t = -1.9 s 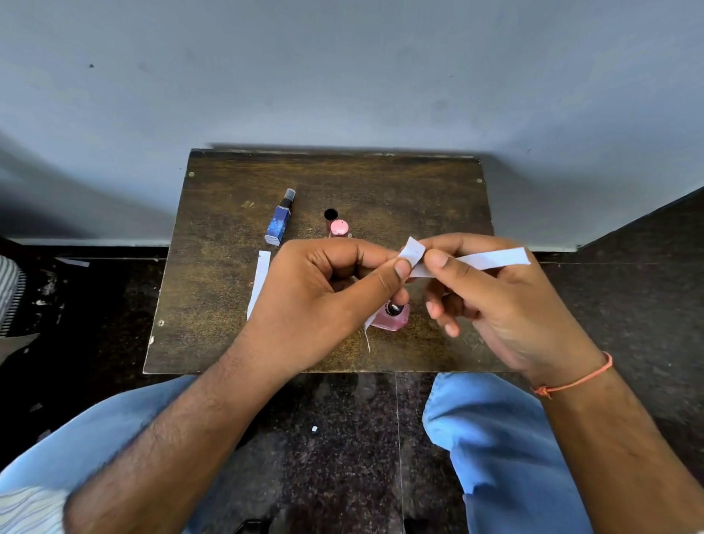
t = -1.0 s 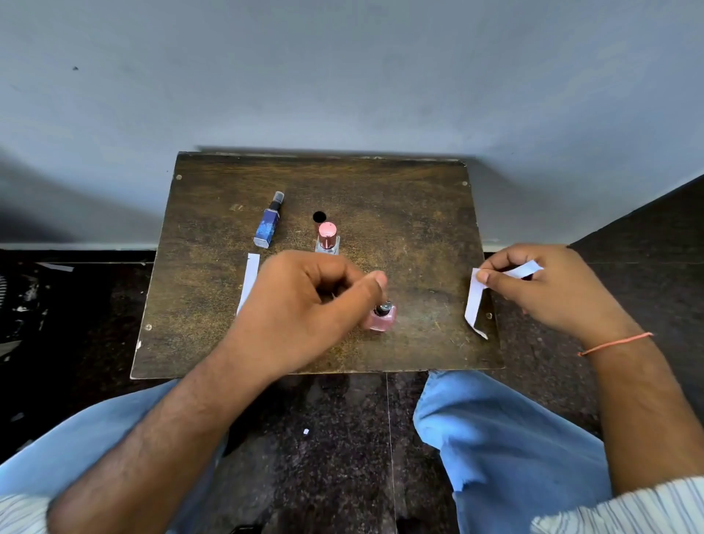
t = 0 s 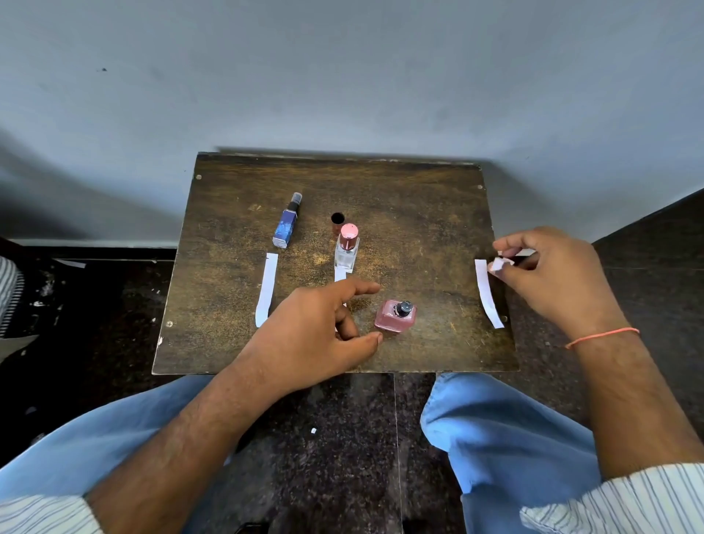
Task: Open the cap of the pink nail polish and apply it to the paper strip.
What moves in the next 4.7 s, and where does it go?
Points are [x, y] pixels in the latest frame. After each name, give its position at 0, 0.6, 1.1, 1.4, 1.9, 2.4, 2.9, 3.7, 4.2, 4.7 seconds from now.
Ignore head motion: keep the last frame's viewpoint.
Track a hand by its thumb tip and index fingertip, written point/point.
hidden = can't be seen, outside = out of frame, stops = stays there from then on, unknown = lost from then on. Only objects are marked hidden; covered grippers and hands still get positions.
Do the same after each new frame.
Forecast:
white paper strip: [485, 295] [485, 295] [484, 300] [480, 300] [476, 298] [452, 261] [376, 290] [365, 272] [367, 261] [357, 253]
pink glass bottle: [396, 316] [396, 316] [396, 316] [396, 316] [396, 316] [396, 316] [396, 316] [396, 316] [396, 316] [416, 286]
left hand: [384, 336]/[385, 283] [364, 297]/[374, 270] [364, 297]/[376, 272] [363, 298]/[372, 272] [364, 295]/[373, 271] [365, 288]/[373, 273] [372, 271]/[375, 259] [345, 245]/[353, 258] [338, 253]/[339, 260] [328, 263]/[327, 271]
right hand: [492, 268]/[493, 249] [524, 250]/[527, 229] [467, 275]/[483, 281] [465, 282]/[490, 295] [462, 307]/[490, 312] [443, 286]/[454, 283] [372, 312]/[382, 310] [384, 325]/[384, 281] [392, 350]/[380, 292] [395, 293]/[389, 274]

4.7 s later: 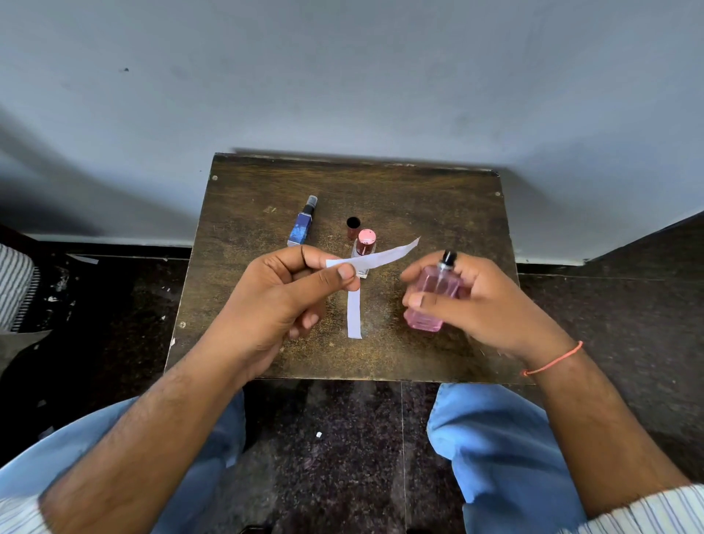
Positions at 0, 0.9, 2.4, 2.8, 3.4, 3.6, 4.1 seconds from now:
white paper strip: [375, 260] [389, 293] [374, 286] [371, 285] [372, 287] [373, 290] [381, 298]
pink glass bottle: [432, 294] [442, 309] [424, 287] [421, 274] [441, 268] [442, 285] [431, 293]
left hand: [347, 270]/[345, 278] [376, 339]/[364, 331] [372, 293]/[386, 307] [370, 291]/[384, 307] [368, 295]/[382, 310] [369, 298]/[383, 312] [378, 306]/[391, 321]
right hand: [412, 301]/[406, 281] [396, 284]/[404, 283] [424, 249]/[388, 261] [397, 295]/[399, 250] [404, 270]/[409, 255] [448, 224]/[390, 250] [418, 242]/[422, 294]

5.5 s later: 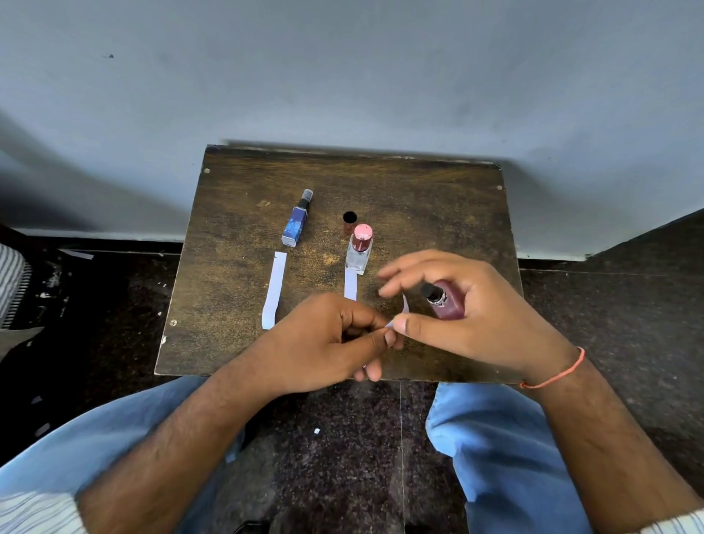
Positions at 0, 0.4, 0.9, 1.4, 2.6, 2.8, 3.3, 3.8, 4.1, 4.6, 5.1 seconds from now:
white paper strip: [403, 308] [396, 301] [449, 297] [464, 292] [449, 262] [447, 278] [452, 303] stops
pink glass bottle: [445, 299] [471, 293] [501, 290] [508, 294] [510, 297] [530, 292] [497, 273] [486, 268] [484, 269] [502, 270] [488, 247]
left hand: [386, 333]/[392, 347] [390, 312]/[383, 333] [434, 313]/[435, 288] [453, 277]/[458, 276] [453, 276]/[466, 284] [444, 281]/[455, 294] [452, 321]/[453, 325] [455, 318]/[447, 280] [464, 325]/[452, 267] [464, 324]/[454, 254] [463, 329]/[454, 292]
right hand: [400, 322]/[390, 296] [427, 309]/[431, 308] [458, 296]/[466, 309] [463, 302]/[469, 309] [462, 301]/[460, 307] [483, 279]/[473, 267] [454, 284]/[461, 263] [446, 281]/[464, 259] [449, 281]/[465, 256] [488, 266]/[482, 256] [479, 256]/[486, 224]

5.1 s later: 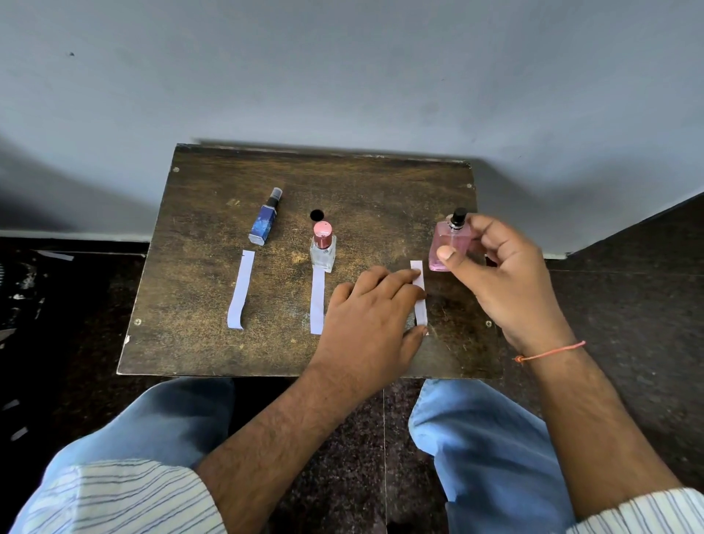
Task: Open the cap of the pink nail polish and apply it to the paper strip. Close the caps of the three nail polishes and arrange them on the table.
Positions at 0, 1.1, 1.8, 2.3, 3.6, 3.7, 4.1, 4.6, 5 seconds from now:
pink glass bottle: [450, 243] [427, 252] [422, 257] stops
metallic pink cap: [317, 217] [317, 217] [317, 217] [317, 217] [427, 174] [441, 182] [468, 224] [450, 230] [441, 236]
left hand: [427, 326]/[420, 289] [427, 328]/[423, 291] [257, 215]/[258, 263] [239, 216]/[243, 227] [244, 211]/[252, 217] [237, 208]/[247, 213] [218, 199]/[232, 201] [226, 201]/[239, 199] [225, 203]/[237, 200]
right hand: [442, 253]/[450, 222] [426, 266]/[423, 231] [382, 218]/[367, 181] [337, 212]/[293, 196] [426, 197]/[421, 167] [441, 202]/[432, 174] [465, 243]/[465, 218] [451, 245]/[443, 215] [437, 252]/[430, 222]

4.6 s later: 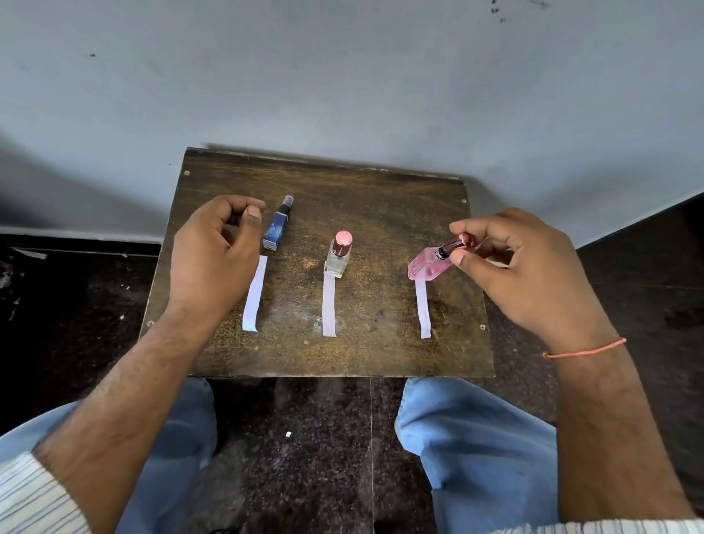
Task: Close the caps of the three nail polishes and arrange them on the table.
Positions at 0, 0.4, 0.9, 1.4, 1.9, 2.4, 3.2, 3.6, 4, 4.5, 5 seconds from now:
small blue bottle: [277, 225] [277, 225] [277, 225] [277, 225] [273, 231] [269, 220] [253, 248] stops
left hand: [249, 208]/[259, 206] [248, 210]/[257, 207] [241, 209]/[252, 207] [234, 236]/[236, 240] [246, 295]/[254, 262] [254, 309]/[262, 264] [250, 312]/[260, 273] [250, 314]/[260, 275] [235, 278]/[223, 278] [256, 288]/[242, 243] [258, 289]/[245, 242]
right hand: [458, 257]/[452, 229] [444, 262]/[437, 235] [437, 268]/[445, 213] [300, 180]/[277, 160] [286, 230]/[256, 223] [273, 219]/[259, 212] [252, 244]/[232, 245] [254, 247]/[232, 249] [271, 207]/[241, 139] [337, 290]/[356, 244] [338, 274]/[341, 244]

